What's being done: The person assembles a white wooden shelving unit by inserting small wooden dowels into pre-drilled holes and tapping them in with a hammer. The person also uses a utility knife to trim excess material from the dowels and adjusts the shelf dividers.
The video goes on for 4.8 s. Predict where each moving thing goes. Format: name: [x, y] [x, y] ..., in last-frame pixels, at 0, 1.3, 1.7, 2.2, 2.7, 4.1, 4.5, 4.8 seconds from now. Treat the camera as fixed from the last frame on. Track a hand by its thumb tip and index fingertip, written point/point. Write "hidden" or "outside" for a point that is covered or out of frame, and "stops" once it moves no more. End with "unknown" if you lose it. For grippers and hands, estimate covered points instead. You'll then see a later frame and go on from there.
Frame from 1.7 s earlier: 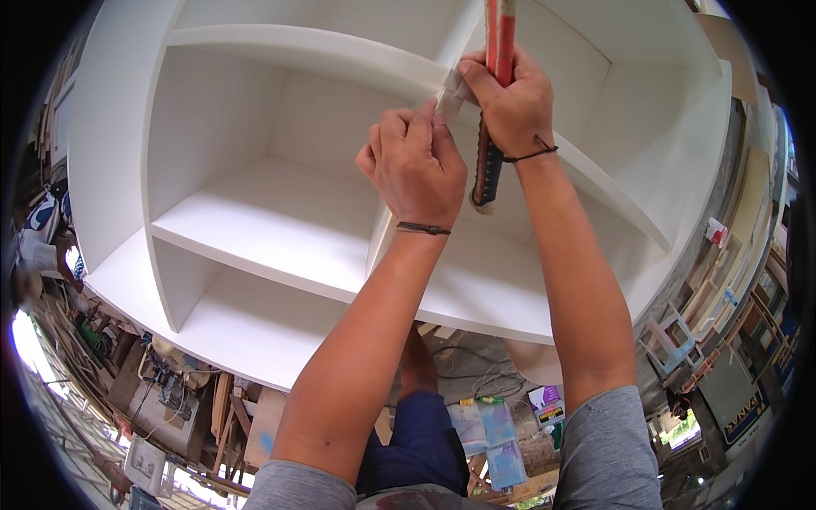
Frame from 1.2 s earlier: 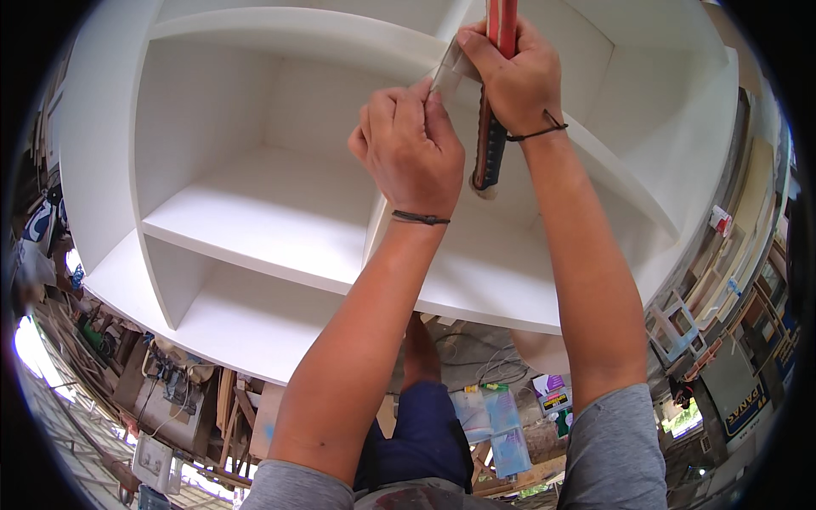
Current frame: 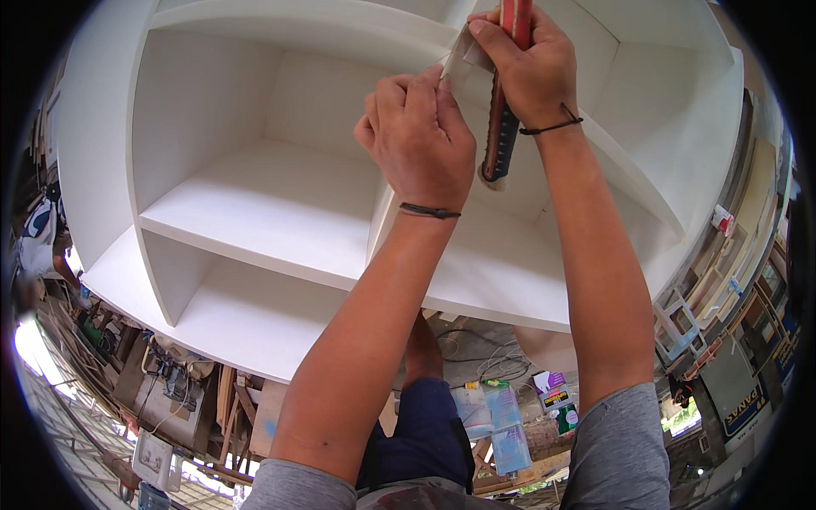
claw hammer with red and black handle: [514, 36] [514, 36] [514, 35] [526, 34] [568, 44] [566, 148] [557, 137] [553, 139]
right hand: [477, 24]/[487, 28] [478, 24]/[487, 29] [478, 24]/[486, 30] [489, 22]/[497, 28] [530, 27]/[530, 28] [557, 175]/[549, 180] [538, 157]/[541, 167] [537, 159]/[542, 172]

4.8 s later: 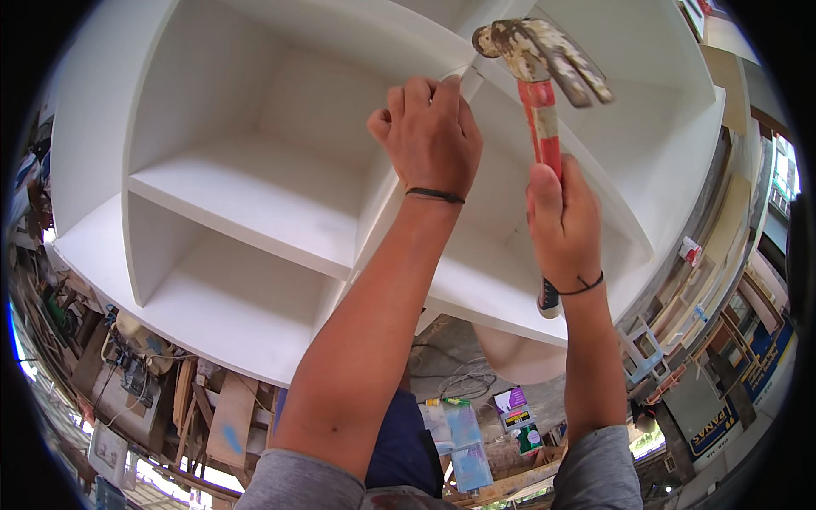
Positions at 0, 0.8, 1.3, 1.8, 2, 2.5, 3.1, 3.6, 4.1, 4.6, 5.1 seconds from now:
claw hammer with red and black handle: [547, 148] [544, 145] [534, 146] [538, 153] [547, 153] [550, 157] [536, 137] [534, 134] [536, 137] [500, 89] [594, 122]
thin metal utility knife blade: [467, 70] [468, 72] [461, 71] [462, 71] [462, 70] [458, 67] [401, 50] [403, 49] [402, 47] [393, 49] [399, 46]
left hand: [452, 96]/[457, 85] [451, 98]/[456, 84] [448, 95]/[455, 85] [450, 97]/[457, 83] [449, 97]/[455, 83] [446, 93]/[448, 82] [413, 78]/[404, 75] stops
right hand: [534, 162]/[533, 177] [533, 160]/[532, 181] [526, 160]/[525, 181] [530, 166]/[527, 184] [532, 166]/[528, 186] [542, 169]/[531, 193] [534, 143]/[540, 166] [528, 142]/[536, 164] [524, 144]/[518, 162] [484, 98]/[483, 85] [572, 117]/[578, 114]

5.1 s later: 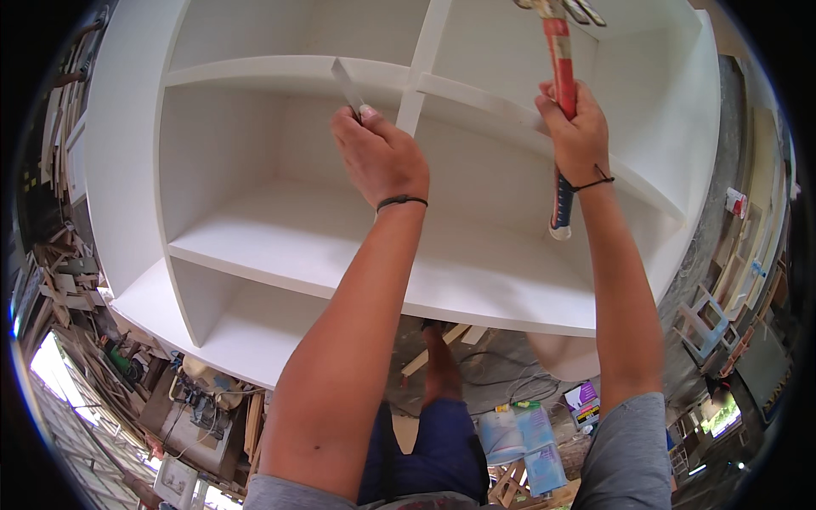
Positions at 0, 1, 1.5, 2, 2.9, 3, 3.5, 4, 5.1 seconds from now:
claw hammer with red and black handle: [565, 94] [570, 96] [575, 98] [572, 93] [573, 86] [570, 95] [500, 144] stops
thin metal utility knife blade: [348, 89] [398, 83] [410, 89] [407, 87] [416, 70] [418, 70] [415, 78] stops
left hand: [366, 110]/[362, 114] [394, 104]/[389, 105] [406, 110]/[404, 113] [402, 106]/[401, 110] [409, 104]/[410, 114] stops
right hand: [540, 97]/[547, 91] [545, 103]/[549, 101] [551, 104]/[554, 107] [548, 98]/[551, 98] [551, 94]/[554, 95] [546, 100]/[551, 101] [481, 160]/[497, 159] [482, 170]/[496, 171] [482, 168]/[497, 170]

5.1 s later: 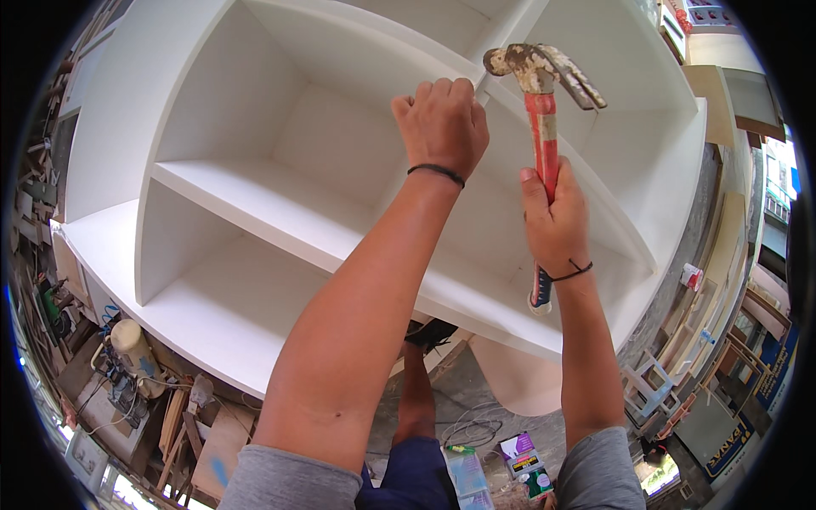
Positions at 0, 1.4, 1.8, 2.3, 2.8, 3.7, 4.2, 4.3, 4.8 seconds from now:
claw hammer with red and black handle: [547, 158] [550, 161] [553, 158] [554, 149] [551, 152] [555, 151] [568, 129] [563, 128] [562, 140]
thin metal utility knife blade: [482, 84] [481, 79] [488, 83] [489, 81] [486, 81] [472, 80] [428, 38] [427, 31] [444, 18]
left hand: [466, 101]/[466, 108] [468, 98]/[466, 106] [475, 103]/[476, 107] [475, 102]/[475, 106] [470, 101]/[469, 108] [463, 91]/[460, 90] [421, 60]/[419, 40] [417, 52]/[421, 39] [429, 34]/[451, 22]
right hand: [526, 170]/[533, 177] [530, 175]/[534, 179] [531, 172]/[536, 178] [532, 164]/[537, 169] [530, 163]/[534, 168] [537, 159]/[542, 163] [553, 129]/[557, 134] [551, 132]/[555, 133] [554, 138]/[559, 138]

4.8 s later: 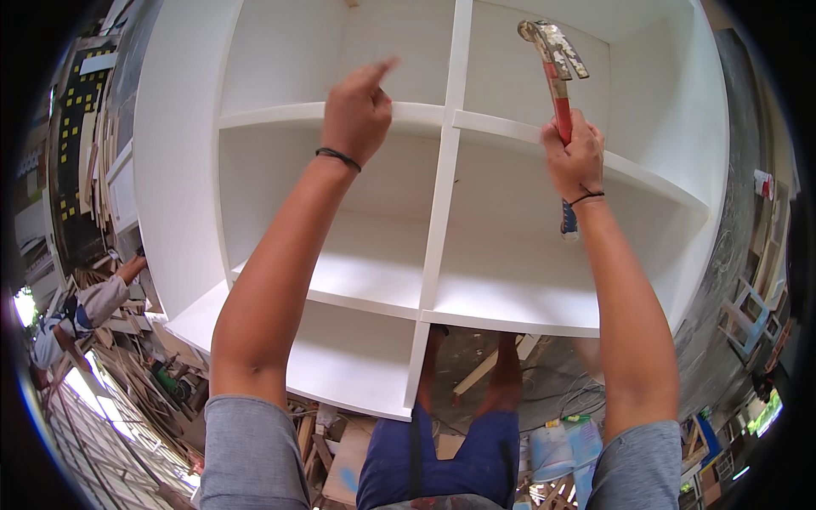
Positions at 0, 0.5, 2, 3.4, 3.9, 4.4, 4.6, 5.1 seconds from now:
claw hammer with red and black handle: [562, 117] [561, 119] [515, 51] [531, 85] stops
thin metal utility knife blade: [385, 69] [383, 53] [370, 36] [442, 129] [537, 256] [521, 258] stops
left hand: [381, 93]/[394, 68] [408, 74]/[400, 68] [389, 71]/[388, 61] [426, 181]/[440, 179] [426, 133]/[436, 100] [434, 121]/[436, 106] stops
right hand: [548, 125]/[555, 121] [548, 126]/[555, 123] [507, 57]/[524, 63] [455, 151]/[435, 135] [534, 259]/[535, 253] [519, 264]/[522, 259] stops

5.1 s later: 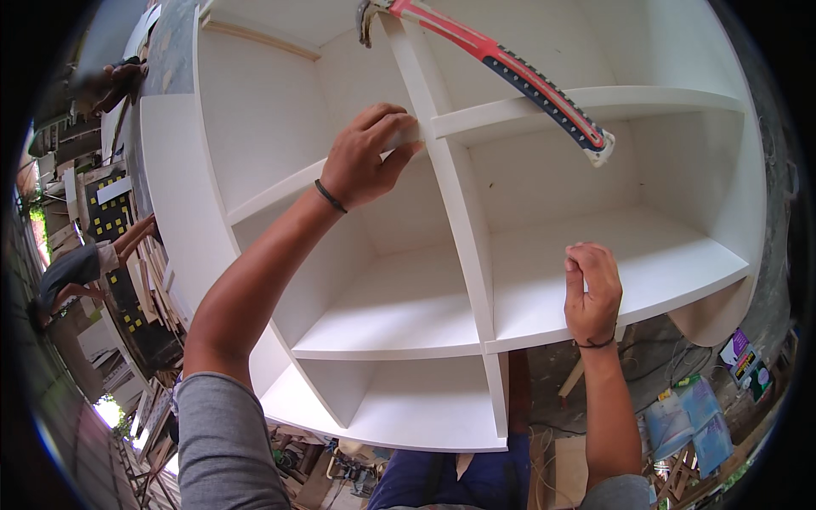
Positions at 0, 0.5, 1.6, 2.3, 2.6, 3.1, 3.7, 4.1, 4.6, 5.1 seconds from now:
thin metal utility knife blade: [570, 250] [569, 251] [571, 253] [573, 246] [577, 248] [563, 223] [477, 148] [447, 142] stops
right hand: [570, 261]/[571, 252] [569, 262]/[571, 253] [572, 263]/[573, 254] [575, 257]/[574, 248] [578, 255]/[579, 247] [554, 231]/[556, 217] [465, 166]/[473, 140] [448, 161]/[451, 137] [446, 160]/[444, 133] [447, 161]/[442, 136]

